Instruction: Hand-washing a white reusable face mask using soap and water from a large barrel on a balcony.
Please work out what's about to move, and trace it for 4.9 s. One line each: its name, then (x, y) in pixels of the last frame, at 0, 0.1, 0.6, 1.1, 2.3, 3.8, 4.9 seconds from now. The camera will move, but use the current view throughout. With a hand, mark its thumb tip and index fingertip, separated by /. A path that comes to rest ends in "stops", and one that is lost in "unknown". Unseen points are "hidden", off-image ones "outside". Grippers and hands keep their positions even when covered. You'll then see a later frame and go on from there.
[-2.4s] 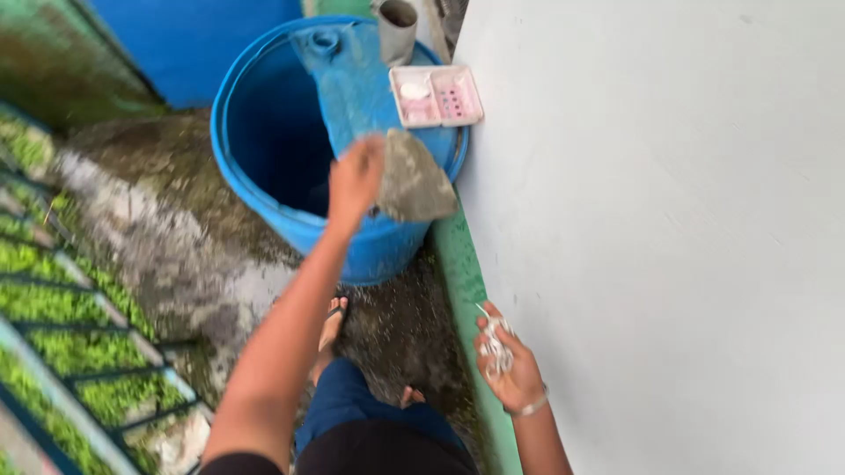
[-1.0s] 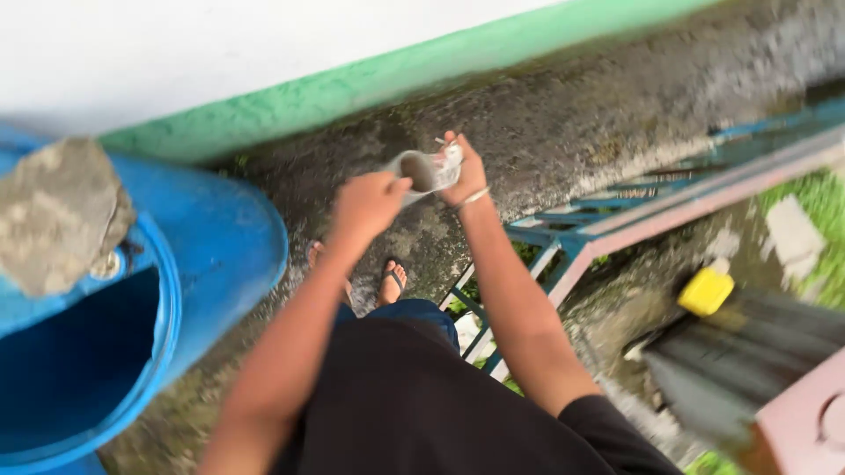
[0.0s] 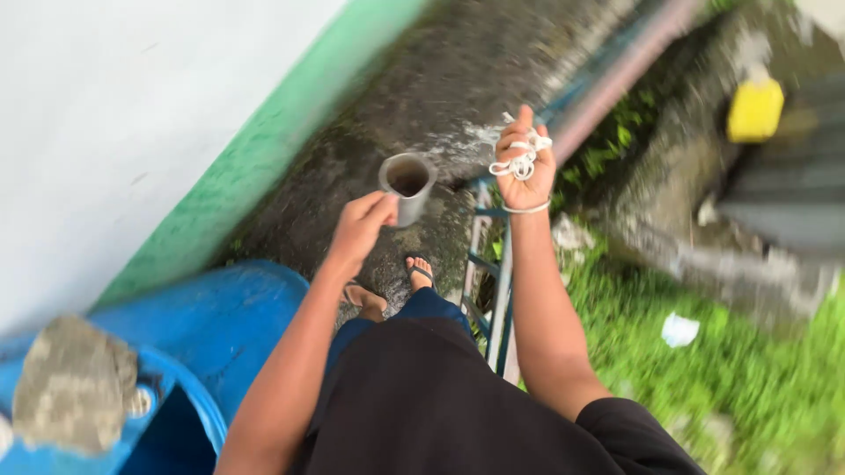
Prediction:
white cord bundle (mask strings): (520, 153) (560, 186) (631, 333) (685, 362) hidden (188, 255) (180, 267)
grey mug with handle: (407, 186) (432, 195) (669, 302) (688, 312) (275, 292) outside outside
left hand: (390, 197)/(391, 220) (423, 206)/(421, 220) (669, 329)/(651, 317) (713, 307)/(691, 309) (246, 347)/(244, 355) outside (131, 282)/(115, 266)
right hand: (539, 129)/(531, 117) (601, 170)/(589, 167) (689, 337)/(685, 332) (719, 360)/(720, 351) (618, 186)/(638, 186) (176, 222)/(159, 237) (147, 256)/(110, 244)

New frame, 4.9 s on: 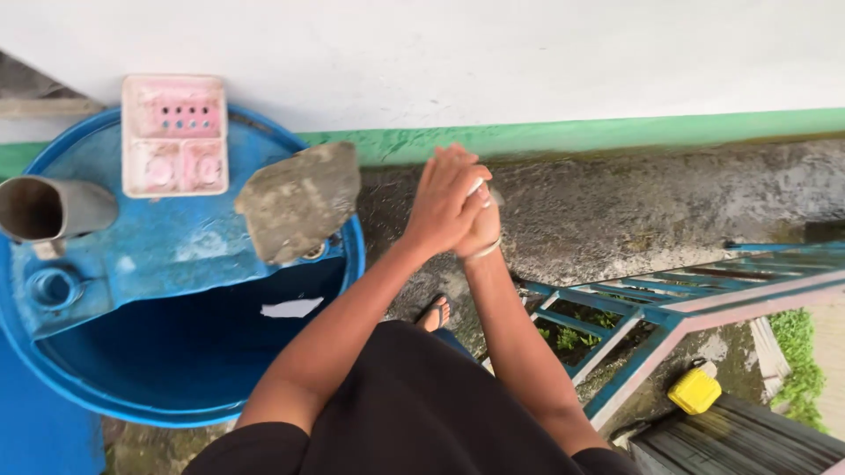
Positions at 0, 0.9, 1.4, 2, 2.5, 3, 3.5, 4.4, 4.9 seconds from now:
white cord bundle (mask strings): (491, 199) (569, 208) hidden hidden (553, 235) (554, 235) (556, 236) (427, 240) (460, 200)
white soap bar: (475, 186) hidden hidden (608, 199) (569, 181) (596, 217) (570, 184) (363, 172) (232, 165)
left hand: (481, 185)/(487, 168) (560, 163)/(563, 163) (631, 204)/(637, 203) (602, 197)/(605, 198) (567, 179)/(576, 175) (587, 213)/(596, 216) (576, 182)/(571, 181) (499, 209)/(500, 204) (216, 144)/(213, 142)
right hand: (480, 174)/(463, 145) (578, 206)/(573, 182) (607, 195)/(585, 192) (600, 226)/(572, 204) (581, 222)/(564, 215) (571, 232)/(553, 219) (569, 225)/(555, 211) (488, 198)/(456, 187) (463, 166)/(459, 195)

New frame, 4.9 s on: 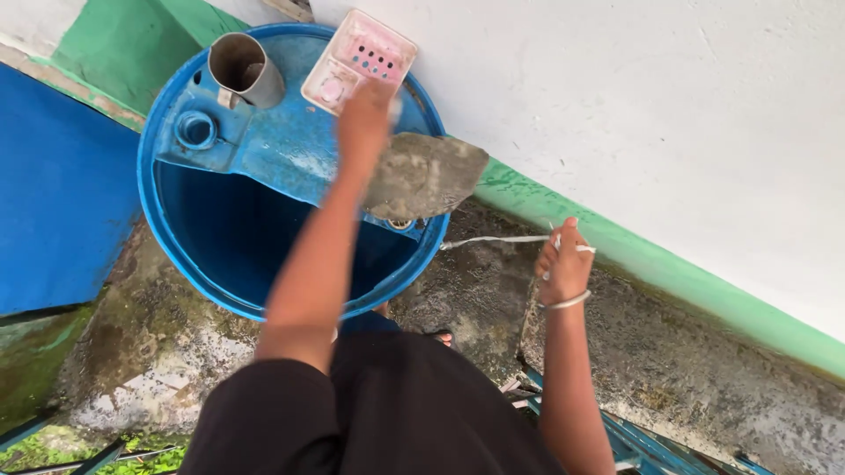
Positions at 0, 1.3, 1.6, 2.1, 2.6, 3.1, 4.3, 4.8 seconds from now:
white cord bundle (mask strings): (554, 245) (671, 343) (634, 336) (638, 326) (616, 296) (669, 341) (793, 416) (760, 474)
white soap bar: (393, 108) (340, 87) (340, 87) (340, 87) (340, 87) hidden hidden hidden
left hand: (388, 87)/(384, 84) (575, 306)/(551, 307) (657, 412)/(649, 401) (645, 318)/(642, 300) (633, 272)/(625, 282) (698, 319)/(698, 314) (837, 423)/(828, 423) (796, 471)/outside
right hand: (575, 218)/(556, 240) (677, 333)/(671, 310) (671, 344)/(667, 329) (647, 311)/(636, 312) (634, 327)/(601, 287) (708, 318)/(702, 285) (814, 425)/(817, 409) outside

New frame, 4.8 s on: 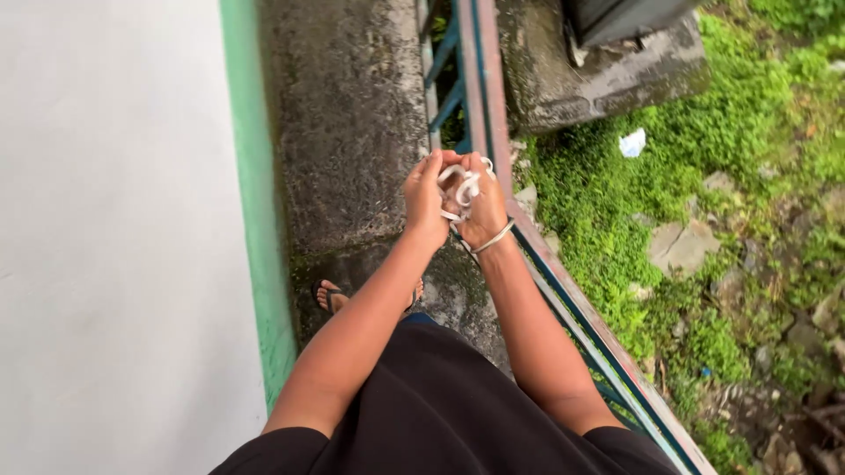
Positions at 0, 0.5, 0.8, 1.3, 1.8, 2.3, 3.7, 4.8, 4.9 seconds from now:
white cord bundle (mask strings): (459, 190) (569, 206) (550, 202) (520, 196) (552, 287) (661, 322) (694, 236) (610, 241) (612, 247)
left hand: (437, 154)/(456, 159) (568, 192)/(574, 167) (579, 200)/(602, 175) (529, 197)/(543, 172) (548, 265)/(554, 280) (667, 312)/(686, 297) (727, 217)/(749, 189) (621, 257)/(620, 253) (628, 235)/(638, 222)
right hand: (476, 156)/(449, 165) (572, 178)/(542, 154) (571, 178)/(546, 155) (524, 191)/(507, 163) (575, 281)/(563, 277) (676, 323)/(681, 297) (675, 231)/(676, 218) (634, 242)/(635, 237) (658, 226)/(656, 201)

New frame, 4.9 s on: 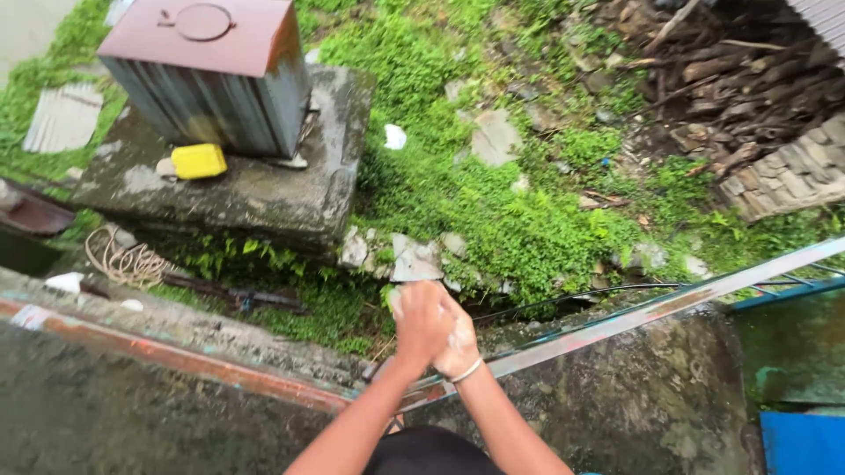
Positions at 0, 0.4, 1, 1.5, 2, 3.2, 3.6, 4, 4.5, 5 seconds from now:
white cord bundle (mask strings): (449, 332) (446, 311) (458, 314) (460, 299) (468, 303) (464, 314) (458, 297) (455, 299) (453, 306) (461, 307)
left hand: (445, 309)/(437, 292) (427, 276)/(436, 267) (478, 323)/(474, 302) (463, 281)/(452, 253) (444, 306)/(441, 289) (466, 279)/(459, 269) (444, 272)/(465, 272) (445, 262)/(456, 255) (453, 276)/(444, 252) (461, 285)/(467, 285)
right hand: (445, 289)/(423, 280) (453, 281)/(443, 285) (469, 283)/(443, 275) (467, 283)/(444, 275) (485, 275)/(487, 296) (468, 289)/(449, 275) (484, 264)/(466, 276) (459, 284)/(444, 275) (480, 303)/(470, 288) (472, 275)/(463, 283)

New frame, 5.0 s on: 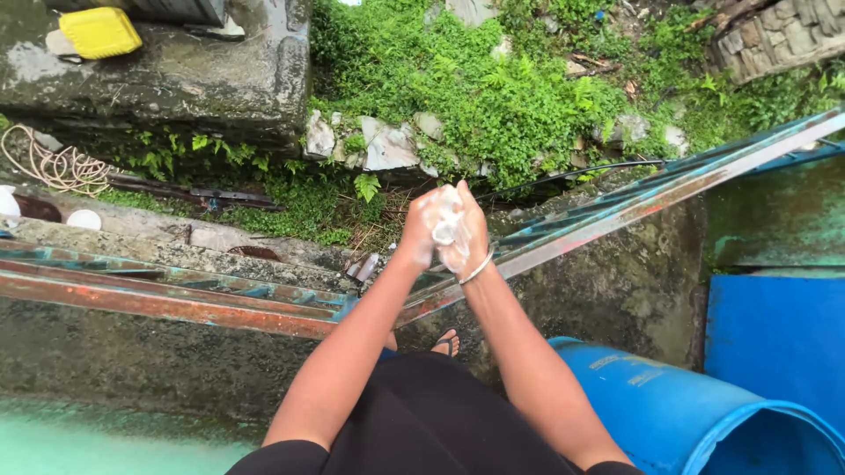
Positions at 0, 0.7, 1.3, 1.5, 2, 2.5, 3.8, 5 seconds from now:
white cord bundle (mask strings): (446, 219) (452, 212) (440, 210) (449, 213) (441, 197) (439, 204) (413, 203) (446, 202)
left hand: (445, 194)/(451, 192) (469, 227)/(474, 204) (442, 197)/(449, 186) (453, 210)/(442, 172) (452, 206)/(446, 154) (445, 198)/(446, 176) (417, 184)/(421, 189) (476, 225)/(461, 192)
right hand: (458, 181)/(447, 192) (474, 186)/(439, 179) (459, 189)/(436, 188) (455, 185)/(439, 178) (458, 191)/(438, 174) (460, 178)/(445, 174) (467, 189)/(439, 189) (471, 181)/(441, 173)

